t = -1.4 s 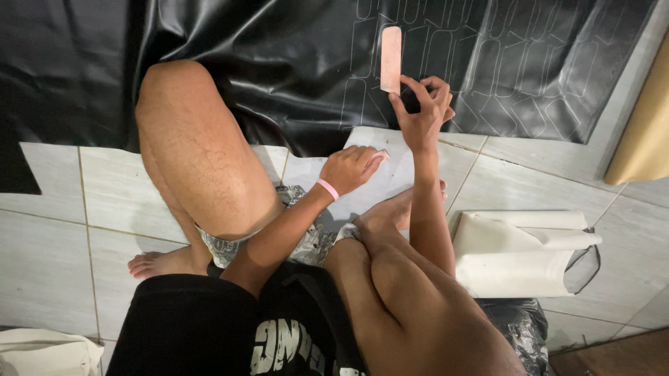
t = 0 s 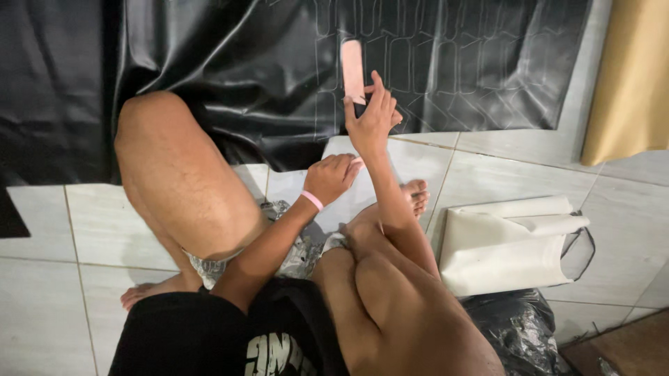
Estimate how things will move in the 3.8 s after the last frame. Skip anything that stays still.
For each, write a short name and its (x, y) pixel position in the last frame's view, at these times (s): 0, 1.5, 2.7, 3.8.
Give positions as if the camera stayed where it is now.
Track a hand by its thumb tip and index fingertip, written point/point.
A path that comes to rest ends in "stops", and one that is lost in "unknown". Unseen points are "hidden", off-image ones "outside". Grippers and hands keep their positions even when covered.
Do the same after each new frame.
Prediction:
pink strip template with rounded end: (353, 70) (512, 117) (479, 138) (491, 50)
short pink rounded template: (356, 162) (360, 161) (353, 162) outside
left hand: (359, 165)/(351, 162) (359, 165)/(353, 162) (355, 162)/(347, 166) (25, 271)/(27, 259)
right hand: (343, 95)/(375, 64) (508, 125)/(503, 133) (470, 154)/(472, 157) (498, 62)/(508, 42)

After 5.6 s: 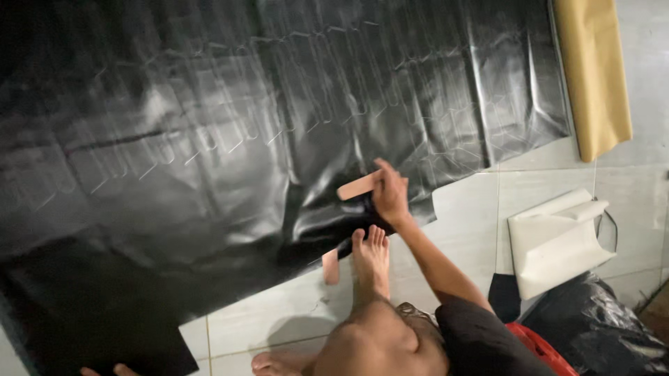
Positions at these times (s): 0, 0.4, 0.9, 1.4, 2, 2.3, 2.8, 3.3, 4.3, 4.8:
pink strip template with rounded end: (361, 186) (370, 184) (373, 179) (372, 182) (370, 184) stops
short pink rounded template: (330, 266) (330, 266) (330, 266) (330, 266) (329, 268) (330, 266) (328, 254) (307, 184) (313, 176) (313, 172)
right hand: (374, 178)/(373, 164) (386, 170)/(386, 160) (386, 168)/(387, 157) (383, 173)/(386, 163) (378, 176)/(383, 165) stops

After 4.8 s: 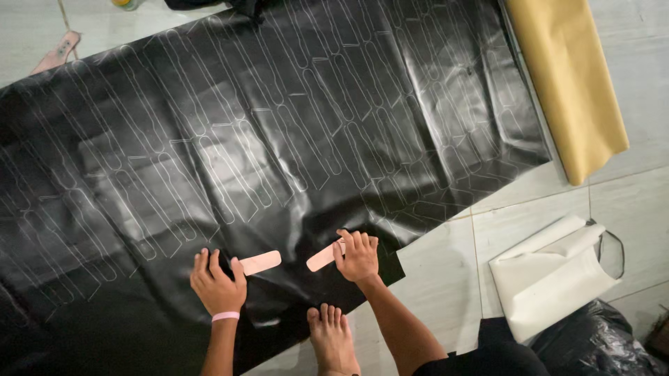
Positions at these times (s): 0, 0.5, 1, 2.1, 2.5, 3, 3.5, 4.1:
long pink tapered strap template: (54, 56) (54, 56) (54, 56) (54, 56) (29, 35) outside (112, 316) (325, 306)
large black leather sheet with traced outlines: (240, 172) (240, 172) (240, 172) (240, 172) (240, 172) (240, 172) (200, 214) (339, 189)
left hand: (234, 258)/(215, 251) (232, 258)/(214, 251) (198, 232)/(186, 231) (172, 201)/(146, 199) (165, 190)/(143, 188) (99, 265)/(84, 252) outside (158, 308)/(173, 283)
right hand: (335, 243)/(340, 230) (333, 244)/(338, 230) (336, 248)/(340, 233) (119, 79)/(85, 53) (65, 54)/(78, 52) (20, 248)/(21, 240) (155, 338)/(156, 321) (347, 375)/(355, 363)

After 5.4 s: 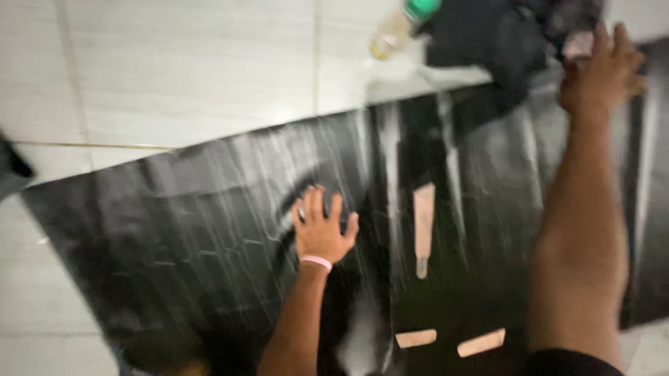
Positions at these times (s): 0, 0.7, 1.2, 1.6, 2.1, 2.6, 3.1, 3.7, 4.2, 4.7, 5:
pink tapered template with holes and scribbles: (578, 45) (446, 260) (257, 362) (264, 348) (257, 324) (218, 341) (202, 341) (201, 341) (202, 341) (221, 321) (230, 311)
right hand: (572, 63)/(608, 20) (449, 262)/(433, 263) (291, 369)/(296, 357) outside outside outside/(214, 349) outside/(202, 349) outside/(200, 351) outside/(200, 351) outside/(182, 370) outside

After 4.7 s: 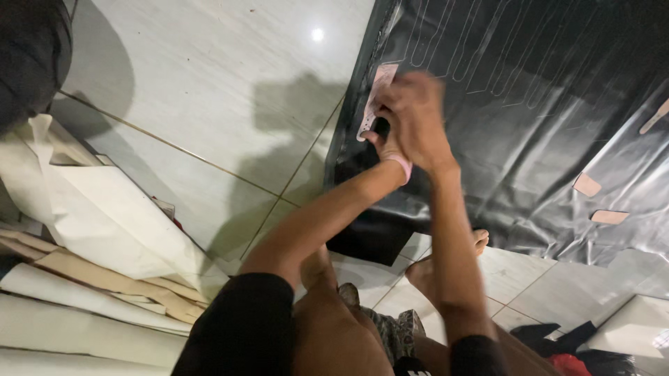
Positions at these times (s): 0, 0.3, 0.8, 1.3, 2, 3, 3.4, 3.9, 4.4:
pink tapered template with holes and scribbles: (375, 100) (378, 99) (374, 102) (376, 100) (374, 101) (397, 113) (388, 107) (387, 104) (393, 93)
thin dark pen: hidden hidden (393, 63) (374, 126) (373, 134) hidden hidden hidden hidden
left hand: (363, 135)/(386, 107) (370, 135)/(381, 115) (356, 129)/(387, 94) (364, 118)/(375, 97) (358, 135)/(378, 92) (383, 161)/(381, 150) (371, 126)/(377, 104) (373, 130)/(379, 111) (386, 120)/(395, 100)
right hand: (402, 108)/(395, 99) (369, 132)/(365, 126) (411, 66)/(404, 62) (396, 143)/(384, 123) (393, 143)/(385, 138) (414, 148)/(422, 137) (377, 151)/(395, 122) (377, 148)/(395, 120) (420, 126)/(434, 107)

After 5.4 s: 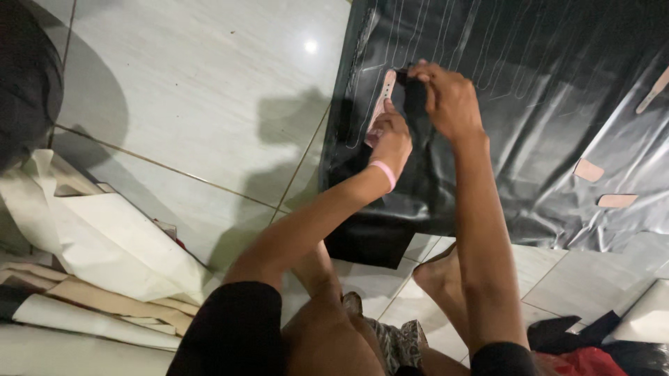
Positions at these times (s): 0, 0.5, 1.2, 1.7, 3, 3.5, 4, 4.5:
pink strip template with rounded end: (617, 201) (617, 201) (617, 201) (617, 201) (617, 201) (611, 205) (617, 209) (426, 126)
pink tapered template with holes and scribbles: (382, 107) (382, 112) (381, 112) (381, 111) (287, 124) hidden hidden hidden
thin dark pen: (406, 71) (382, 156) (389, 157) (402, 103) hidden hidden hidden hidden
left hand: (371, 131)/(388, 106) (375, 122)/(373, 124) (372, 125)/(374, 126) (371, 126)/(375, 123) (294, 126)/(281, 116) (605, 16)/outside (358, 99)/(368, 71) (412, 170)/(429, 150)
right hand: (426, 80)/(415, 73) (397, 172)/(386, 163) (405, 163)/(397, 157) (420, 104)/(413, 103) outside (597, 195)/(607, 208) (587, 213)/(611, 203) (442, 221)/(464, 201)

